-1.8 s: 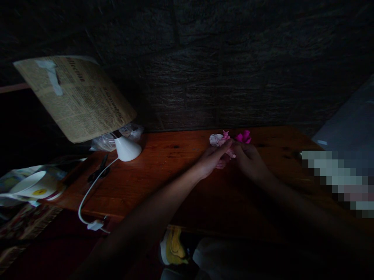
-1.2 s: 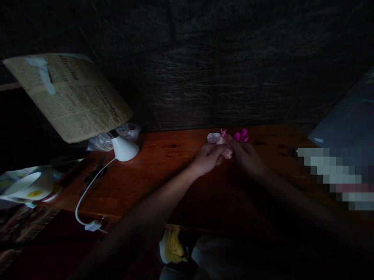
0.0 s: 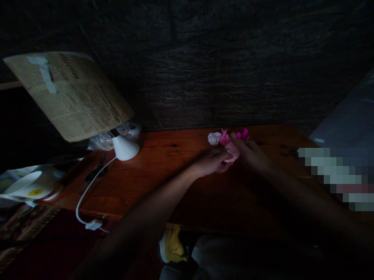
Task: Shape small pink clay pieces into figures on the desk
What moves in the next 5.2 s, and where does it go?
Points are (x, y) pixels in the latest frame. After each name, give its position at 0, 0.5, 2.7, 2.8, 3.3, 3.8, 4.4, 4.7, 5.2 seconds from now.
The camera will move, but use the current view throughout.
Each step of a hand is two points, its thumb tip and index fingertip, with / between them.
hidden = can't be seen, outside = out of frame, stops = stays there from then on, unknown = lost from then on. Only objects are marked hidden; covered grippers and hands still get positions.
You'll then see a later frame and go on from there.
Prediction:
larger light pink clay piece: (233, 151) (229, 147) (222, 146) (222, 146) (226, 156) (229, 144) (226, 152) (231, 148) (224, 148)
left hand: (233, 154)/(225, 164) (224, 138)/(219, 155) (219, 131)/(223, 151) (218, 130)/(220, 151) (222, 132)/(222, 153) (230, 139)/(226, 148) (227, 142)/(225, 151) (232, 140)/(234, 150) (227, 138)/(226, 149)
right hand: (230, 135)/(227, 154) (229, 136)/(233, 149) (222, 142)/(231, 162) (222, 142)/(226, 159) (218, 150)/(219, 157) (229, 132)/(229, 149) (224, 138)/(232, 152) (229, 134)/(234, 148) (223, 140)/(226, 152)

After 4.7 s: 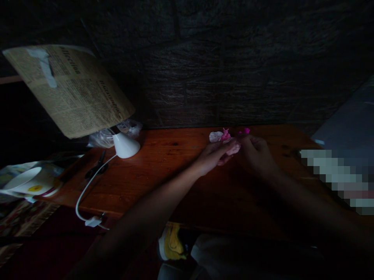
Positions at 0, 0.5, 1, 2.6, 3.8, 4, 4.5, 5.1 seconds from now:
larger light pink clay piece: (233, 148) (226, 148) (227, 143) (229, 145) (228, 156) (228, 156) (228, 158) (226, 160)
left hand: (235, 139)/(237, 150) (229, 137)/(228, 148) (224, 131)/(227, 149) (228, 133)/(227, 154) (229, 136)/(228, 149) (230, 135)/(229, 148) (230, 138)/(230, 147) (233, 141)/(231, 144)
right hand: (232, 134)/(236, 147) (226, 139)/(228, 152) (228, 134)/(224, 148) (230, 136)/(234, 156) (222, 148)/(226, 160) (223, 148)/(228, 160) (222, 147)/(229, 160) (224, 150)/(228, 161)

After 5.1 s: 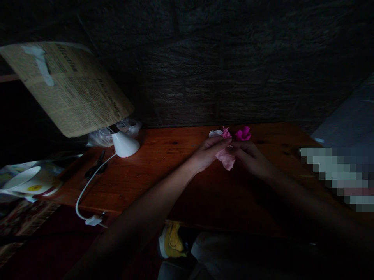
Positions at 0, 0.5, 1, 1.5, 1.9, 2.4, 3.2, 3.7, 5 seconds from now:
larger light pink clay piece: (226, 158) (226, 150) (224, 152) (223, 135) (231, 145) (226, 147) (231, 140) (219, 141) (223, 133)
left hand: (233, 139)/(231, 142) (223, 128)/(228, 143) (227, 137)/(226, 149) (230, 136)/(229, 140) (237, 143)/(235, 147) (230, 137)/(229, 142) (231, 135)/(227, 148) (218, 127)/(216, 142) (216, 128)/(221, 130)
right hand: (224, 148)/(228, 159) (229, 143)/(232, 154) (225, 142)/(223, 153) (228, 135)/(228, 144) (228, 134)/(230, 148) (226, 136)/(231, 150) (233, 130)/(232, 135) (221, 140)/(225, 148) (226, 134)/(230, 150)

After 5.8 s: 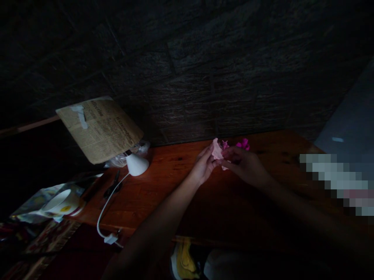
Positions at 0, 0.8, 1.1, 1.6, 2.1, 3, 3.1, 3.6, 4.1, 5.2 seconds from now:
larger light pink clay piece: (217, 150) (219, 146) (220, 145) (222, 147) (222, 148) (220, 148) (218, 149) (217, 150) (213, 175) (213, 171)
smaller light pink clay piece: (225, 166) (225, 166) (225, 166) (225, 166) (225, 166) (225, 166) (225, 166) (225, 166) (226, 163) (223, 155)
left hand: (215, 145)/(219, 144) (220, 149)/(216, 147) (222, 151)/(218, 150) (225, 153)/(220, 152) (226, 158)/(219, 148) (219, 151)/(213, 141) (217, 149)/(211, 141) (216, 150)/(211, 144) (218, 157)/(219, 166) (221, 153)/(222, 149)
right hand: (218, 162)/(222, 156) (223, 154)/(223, 156) (223, 156)/(222, 152) (224, 157)/(221, 153) (225, 158)/(221, 154) (225, 153)/(223, 152) (225, 152)/(224, 153) (226, 153)/(223, 156) (225, 165)/(227, 166) (226, 157)/(223, 154)

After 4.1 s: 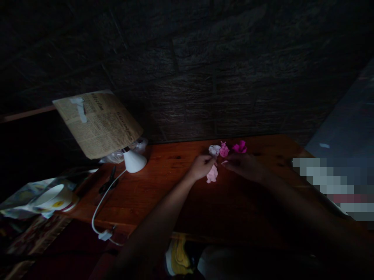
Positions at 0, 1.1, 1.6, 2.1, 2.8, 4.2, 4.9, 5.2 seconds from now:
smaller light pink clay piece: (224, 163) (222, 155) (223, 154) (224, 156) (223, 154) (223, 153) (235, 149) (228, 150)
tiny light pink clay piece: hidden hidden hidden hidden hidden hidden (190, 145) (205, 149)
left hand: (217, 157)/(217, 166) (221, 153)/(221, 149) (224, 158)/(223, 153) (226, 160)/(222, 161) (224, 157)/(221, 152) (215, 146)/(215, 155) (189, 140)/(189, 145) (205, 143)/(204, 145)
right hand: (224, 165)/(224, 166) (225, 158)/(222, 154) (225, 159)/(223, 156) (224, 159)/(226, 159) (223, 158)/(220, 154) (225, 151)/(225, 150) (230, 148)/(232, 148) (227, 155)/(228, 147)

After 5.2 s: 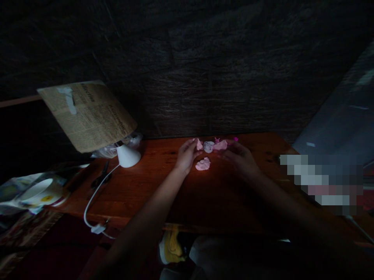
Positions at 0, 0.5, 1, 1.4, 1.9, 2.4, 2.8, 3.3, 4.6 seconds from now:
smaller light pink clay piece: (220, 145) (218, 149) (217, 152) (213, 154) (216, 152) (215, 152) (214, 153) (214, 153) (216, 156)
tiny light pink clay piece: (199, 145) (205, 151) (206, 151) (206, 149) (208, 151) hidden hidden hidden hidden
left hand: (199, 138)/(198, 141) (207, 146)/(207, 144) (206, 145)/(207, 143) (206, 146)/(207, 143) (210, 150)/(209, 145) (214, 155)/(215, 149) (215, 155)/(214, 151) (215, 152)/(216, 151) (217, 156)/(220, 157)
right hand: (219, 151)/(221, 143) (215, 155)/(218, 148) (213, 157)/(217, 152) (212, 157)/(213, 154) (211, 159)/(211, 151) (212, 158)/(216, 153) (209, 160)/(214, 154) (213, 157)/(211, 153) (211, 162)/(214, 171)

